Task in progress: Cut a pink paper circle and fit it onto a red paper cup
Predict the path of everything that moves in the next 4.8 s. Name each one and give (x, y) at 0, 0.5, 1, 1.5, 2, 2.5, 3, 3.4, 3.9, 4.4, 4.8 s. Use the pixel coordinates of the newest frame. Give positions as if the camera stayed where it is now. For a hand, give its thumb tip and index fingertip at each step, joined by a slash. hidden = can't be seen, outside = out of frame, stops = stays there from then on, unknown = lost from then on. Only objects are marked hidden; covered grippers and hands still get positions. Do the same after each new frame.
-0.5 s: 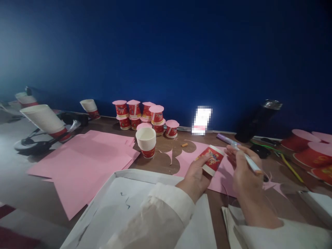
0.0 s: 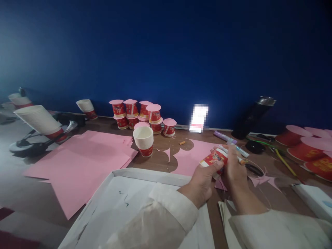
red patterned paper cup: (214, 162) (206, 157) stops
white marker with orange end: (231, 156) (234, 156) (238, 157) (235, 156) stops
left hand: (224, 160)/(220, 156) (209, 152)/(207, 150) (213, 153)/(210, 151) (212, 153)/(210, 152) (210, 152)/(208, 150) (208, 152)/(208, 150) (207, 152)/(208, 150) stops

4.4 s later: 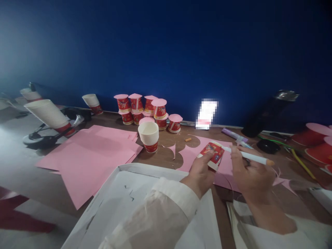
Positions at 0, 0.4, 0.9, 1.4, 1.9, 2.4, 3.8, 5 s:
white marker with orange end: (247, 155) (246, 155) (245, 156) (244, 156) (256, 158) (247, 159) (243, 157) (244, 157)
right hand: (234, 149)/(232, 147) (233, 149)/(231, 147) (231, 150)/(229, 149) (229, 151)/(227, 151) (237, 150)/(237, 149) (231, 151)/(228, 150) stops

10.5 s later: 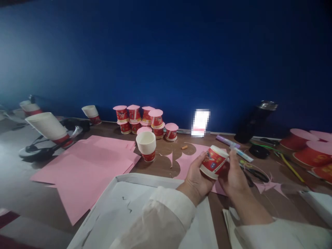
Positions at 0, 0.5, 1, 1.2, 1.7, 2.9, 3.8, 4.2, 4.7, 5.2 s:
red patterned paper cup: (214, 163) (219, 163) (224, 159) (228, 160) (229, 155) (211, 148) stops
white marker with orange end: (234, 160) (239, 163) (245, 161) (248, 160) hidden (236, 161) (237, 162) stops
left hand: (206, 151)/(212, 152) (219, 159)/(223, 157) (236, 173)/(232, 168) (233, 169)/(230, 169) (224, 162)/(223, 166) (216, 162)/(218, 167) (215, 164)/(219, 167) (216, 163)/(219, 166) stops
right hand: (232, 147)/(217, 149) (231, 148)/(217, 152) (238, 148)/(224, 153) (243, 149)/(226, 153) unknown

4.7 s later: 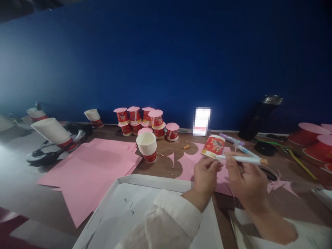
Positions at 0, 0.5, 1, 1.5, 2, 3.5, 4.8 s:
left hand: (218, 161)/(222, 165) (219, 160)/(222, 165) (218, 161)/(222, 164) (219, 160)/(222, 165) (218, 163)/(222, 165) (217, 153)/(216, 158) (219, 155)/(219, 159)

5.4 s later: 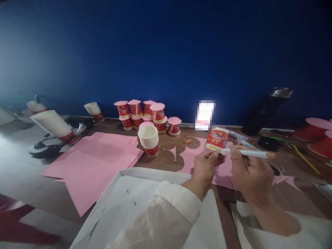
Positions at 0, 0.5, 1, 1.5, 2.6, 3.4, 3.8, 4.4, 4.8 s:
left hand: (223, 149)/(222, 154) (222, 148)/(222, 154) (222, 148)/(221, 154) (220, 147)/(219, 152) (219, 146)/(218, 151) (217, 146)/(218, 151) stops

